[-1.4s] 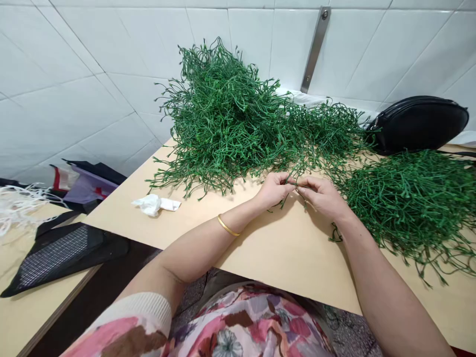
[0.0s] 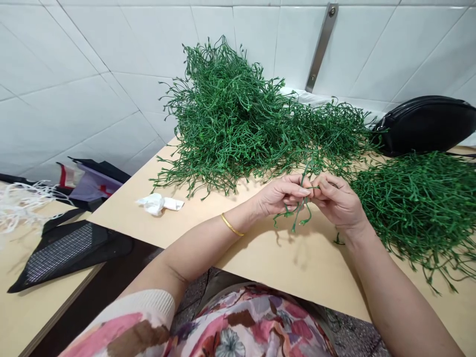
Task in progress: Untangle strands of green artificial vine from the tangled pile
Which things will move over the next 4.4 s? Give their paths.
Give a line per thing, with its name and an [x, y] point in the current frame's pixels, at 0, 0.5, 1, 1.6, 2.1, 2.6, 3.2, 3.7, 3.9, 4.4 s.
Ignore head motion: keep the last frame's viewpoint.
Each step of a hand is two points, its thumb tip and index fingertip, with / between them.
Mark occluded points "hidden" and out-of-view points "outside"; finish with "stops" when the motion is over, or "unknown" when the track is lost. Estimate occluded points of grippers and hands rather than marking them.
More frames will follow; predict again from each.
green artificial vine sprig: [299, 203] [294, 193] [290, 194] [285, 180] [293, 180] [306, 184] [300, 183] [304, 189] [299, 192] [290, 192]
left hand: [309, 194]/[305, 190] [300, 181]/[293, 184] [302, 182]/[301, 180] [291, 178]/[290, 181] [296, 174]/[289, 181] [308, 187]/[307, 184] [294, 185]/[294, 182] [310, 191]/[301, 194] [306, 184]/[294, 187] [294, 175]/[292, 180]
right hand: [319, 181]/[320, 196] [328, 169]/[330, 174] [309, 185]/[309, 192] [401, 172]/[407, 160] [306, 174]/[307, 157] [312, 174]/[315, 178] [311, 177]/[311, 181] [314, 175]/[314, 180] [313, 176]/[322, 159] [300, 183]/[293, 182]

